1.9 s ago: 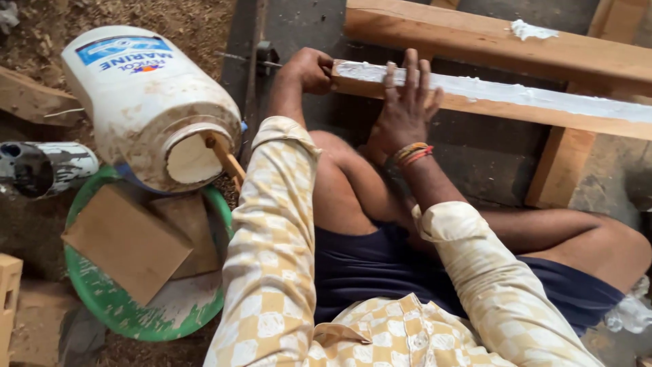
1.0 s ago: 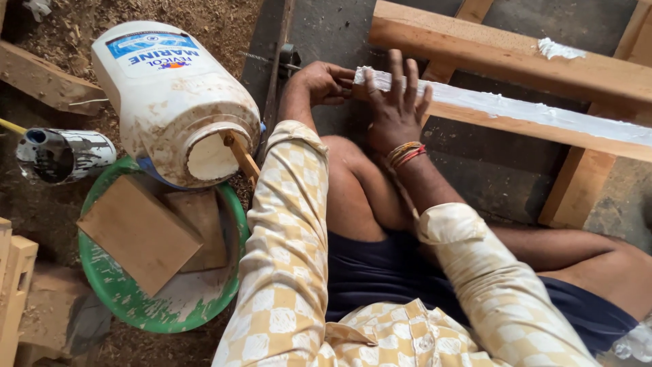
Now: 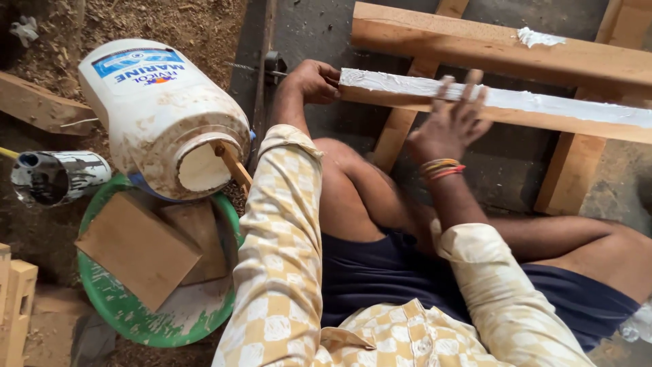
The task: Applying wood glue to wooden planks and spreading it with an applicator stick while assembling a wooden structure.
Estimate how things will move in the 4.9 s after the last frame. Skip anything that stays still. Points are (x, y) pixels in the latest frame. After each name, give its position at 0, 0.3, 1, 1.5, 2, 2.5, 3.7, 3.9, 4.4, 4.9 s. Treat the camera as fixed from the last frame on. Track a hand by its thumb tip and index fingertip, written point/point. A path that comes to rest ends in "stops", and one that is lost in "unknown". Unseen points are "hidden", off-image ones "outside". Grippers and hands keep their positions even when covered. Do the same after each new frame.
left hand: (337, 96)/(344, 79) (337, 94)/(348, 79) (334, 96)/(347, 79) (335, 93)/(346, 80) (330, 94)/(342, 79) (327, 92)/(338, 80) (328, 90)/(337, 80) (323, 36)/(327, 24) (347, 21)/outside (296, 76)/(304, 68)
right hand: (434, 131)/(454, 75) (369, 117)/(352, 69) (443, 139)/(468, 80) (393, 115)/(376, 70) (559, 148)/(579, 97) (548, 147)/(552, 95) (566, 162)/(574, 130) (530, 164)/(558, 124) (435, 173)/(440, 138) (551, 150)/(614, 102)

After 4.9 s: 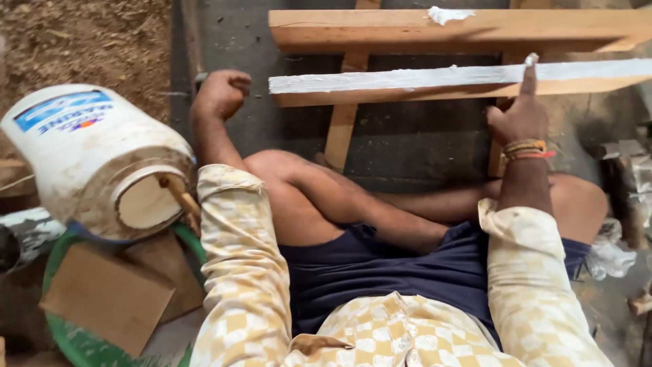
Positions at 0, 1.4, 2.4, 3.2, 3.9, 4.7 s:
left hand: (243, 80)/(251, 72) (276, 105)/(294, 85) (272, 107)/(286, 88) (238, 62)/(248, 58) (204, 47)/(237, 33) (239, 24)/(247, 12)
right hand: (492, 111)/(537, 56) (318, 126)/(311, 65) (289, 130)/(277, 77) (288, 121)/(288, 74) (271, 131)/(264, 72) (389, 92)/(388, 54)

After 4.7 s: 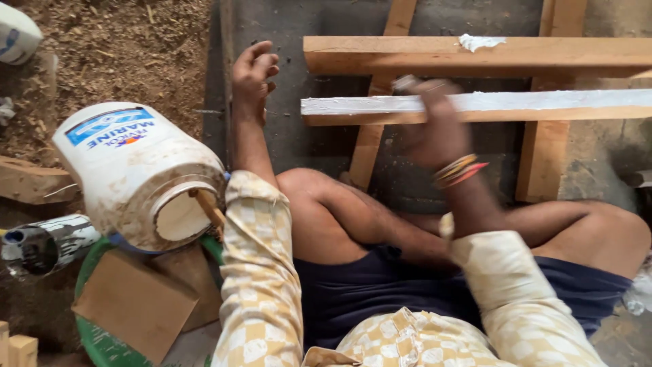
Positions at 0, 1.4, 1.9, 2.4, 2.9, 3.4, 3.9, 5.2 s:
wooden plank with angled ends: hidden outside outside outside outside (568, 48) (497, 185) (506, 199)
left hand: (254, 55)/(261, 42) (299, 72)/(299, 41) (340, 59)/(342, 12) outside outside (535, 20)/(502, 23) (469, 152)/(445, 163) (443, 182)/(456, 167)
right hand: (402, 121)/(402, 85) (511, 63)/(491, 30) (583, 171)/(590, 132) (626, 172)/(595, 128) (650, 185)/(609, 144) outside unknown

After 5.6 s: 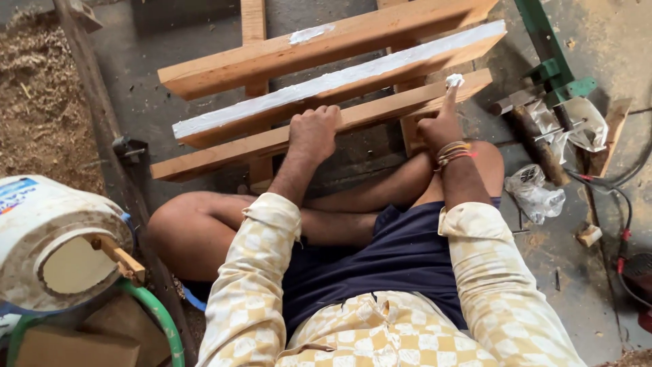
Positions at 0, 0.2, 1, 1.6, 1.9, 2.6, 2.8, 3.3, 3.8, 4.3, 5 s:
right hand: (424, 122)/(457, 79) (419, 133)/(450, 86) (433, 132)/(430, 96) (461, 107)/(470, 64) (460, 119)/(456, 82) (477, 118)/(475, 80) (489, 105)/(493, 67) (484, 113)/(488, 75) (506, 105)/(493, 62) (520, 95)/(503, 68) (450, 113)/(467, 81)

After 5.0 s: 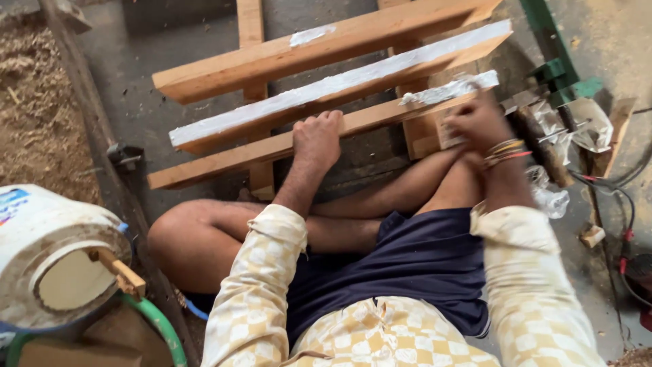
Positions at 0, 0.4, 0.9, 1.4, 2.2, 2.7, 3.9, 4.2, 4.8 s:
left hand: (330, 135)/(335, 121) (326, 134)/(331, 120) (328, 136)/(331, 125) (329, 123)/(329, 123) (325, 125)/(329, 121) (326, 129)/(327, 122) (304, 131)/(307, 128) (305, 128)/(304, 127) (310, 133)/(309, 134)
right hand: (444, 121)/(461, 89) (450, 135)/(458, 86) (387, 150)/(405, 100) (407, 129)/(413, 91) (400, 156)/(405, 105) (367, 165)/(366, 120) (374, 154)/(379, 113) (367, 156)/(383, 103) (378, 143)/(391, 96)

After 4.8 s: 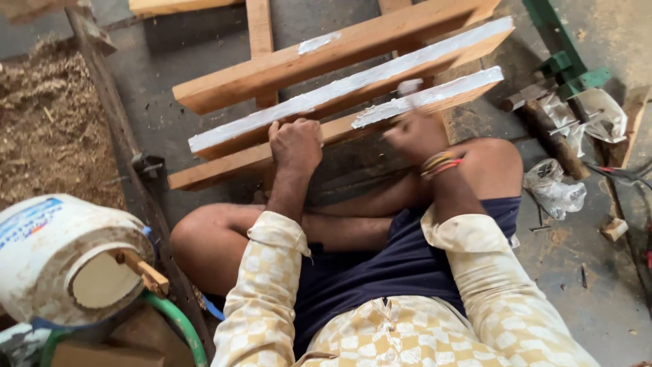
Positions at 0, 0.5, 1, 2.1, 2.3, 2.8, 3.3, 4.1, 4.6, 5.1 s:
left hand: (318, 136)/(316, 137) (318, 138)/(317, 135) (321, 142)/(317, 138) (314, 136)/(316, 129) (313, 135)/(313, 134) (291, 141)/(293, 138) (292, 142)/(291, 141) (294, 144)/(292, 139) (294, 145)/(292, 143) (294, 145)/(291, 136)
right hand: (385, 144)/(396, 98) (373, 155)/(370, 109) (460, 128)/(481, 75) (465, 123)/(488, 83) (398, 150)/(409, 92) (443, 134)/(427, 96) (439, 138)/(457, 81) (521, 109)/(543, 76) (353, 171)/(351, 118) (500, 111)/(504, 74)

